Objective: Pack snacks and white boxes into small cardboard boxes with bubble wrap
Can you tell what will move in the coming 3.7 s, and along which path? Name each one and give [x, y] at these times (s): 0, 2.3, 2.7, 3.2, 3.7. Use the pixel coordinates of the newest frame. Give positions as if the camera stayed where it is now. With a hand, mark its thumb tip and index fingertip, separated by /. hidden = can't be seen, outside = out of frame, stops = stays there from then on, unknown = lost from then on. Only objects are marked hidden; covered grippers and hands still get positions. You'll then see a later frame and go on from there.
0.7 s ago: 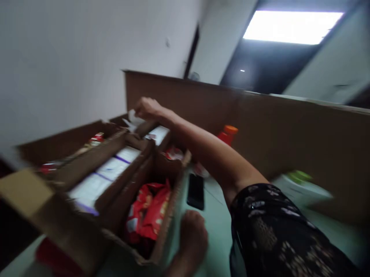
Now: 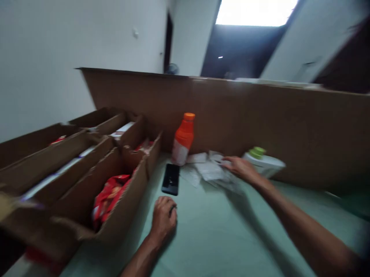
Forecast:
long bubble wrap sheet: [215, 169] hidden [219, 178] stops
folded bubble wrap piece: hidden [83, 121] [220, 129] [200, 158] [199, 161]
left hand: [174, 211]/[180, 211] [179, 206]/[184, 205] [175, 208]/[181, 208] [174, 207]/[178, 207] [171, 224]/[176, 213]
right hand: [220, 164]/[225, 165] [86, 102]/[94, 103] [226, 134]/[223, 132] [206, 168]/[203, 161] [205, 195]/[199, 188]

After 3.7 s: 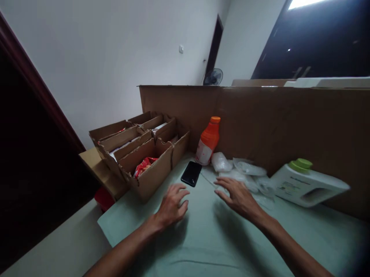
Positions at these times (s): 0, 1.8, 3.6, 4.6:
cardboard box with red snack bags: [147, 169] [240, 238] outside [366, 252]
left hand: [182, 202]/[188, 195] [204, 253]/[198, 232] outside/[248, 250] [226, 270]/[237, 253]
right hand: [218, 191]/[213, 184] outside/[279, 268] outside [245, 200]/[235, 186]

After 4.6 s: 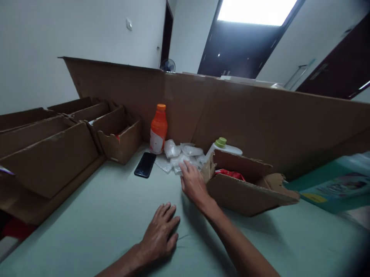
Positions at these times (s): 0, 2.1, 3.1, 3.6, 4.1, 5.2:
cardboard box with red snack bags: [246, 185] [246, 185] [246, 185] [246, 185] [246, 185] [235, 206]
long bubble wrap sheet: [184, 163] [173, 270] outside outside [196, 256] [194, 266]
left hand: [172, 236]/[181, 219] [156, 262]/[154, 230] outside unknown
right hand: [186, 174]/[179, 164] outside [278, 256]/[270, 245] [261, 250]/[253, 245] [255, 248]/[247, 243] [246, 228]/[242, 221]

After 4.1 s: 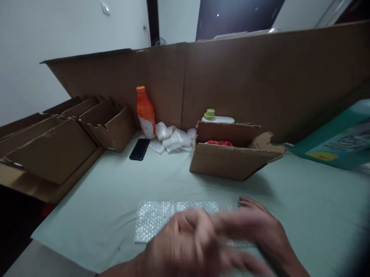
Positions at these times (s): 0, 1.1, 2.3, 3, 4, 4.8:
cardboard box with red snack bags: [231, 152] [219, 171] [200, 149] [195, 151] stops
long bubble wrap sheet: [182, 215] [188, 227] [188, 227] [188, 227] [202, 266] [190, 231]
right hand: [242, 207]/[238, 205] [233, 190]/[234, 186] [224, 177]/[225, 167] [218, 193]/[217, 175] outside/[235, 268] outside/[221, 261]

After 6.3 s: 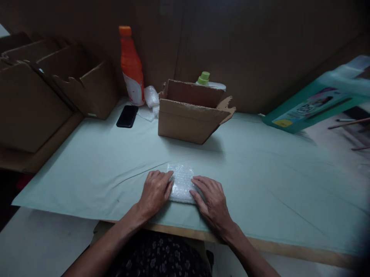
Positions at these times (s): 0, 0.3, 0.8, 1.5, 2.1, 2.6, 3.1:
cardboard box with red snack bags: [191, 113] [191, 113] [191, 113] [198, 116] [184, 144] [182, 142] [175, 151]
long bubble wrap sheet: [182, 183] [181, 177] [182, 202] [252, 159] [208, 138] [206, 141] [208, 143]
left hand: [171, 181]/[174, 173] [163, 182]/[159, 168] [176, 204]/[173, 174] [183, 112]/[185, 116] [179, 160]/[187, 156] [175, 161]/[187, 153] [164, 175]/[150, 157]
right hand: [192, 192]/[189, 184] [189, 192]/[184, 185] [190, 207]/[188, 180] [270, 158]/[271, 151] [217, 133]/[218, 133] [210, 132]/[214, 135] [218, 172]/[211, 157]

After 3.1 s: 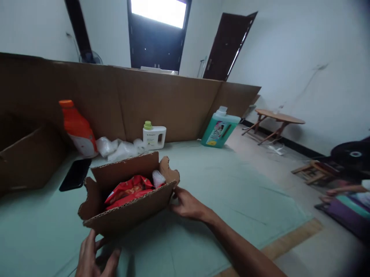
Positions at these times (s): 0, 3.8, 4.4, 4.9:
cardboard box with red and pink snack packets: [26, 154] outside outside outside
right hand: [173, 205]/[165, 192] [123, 216]/[116, 212] [81, 180]/[78, 173] [64, 236]/[42, 226]

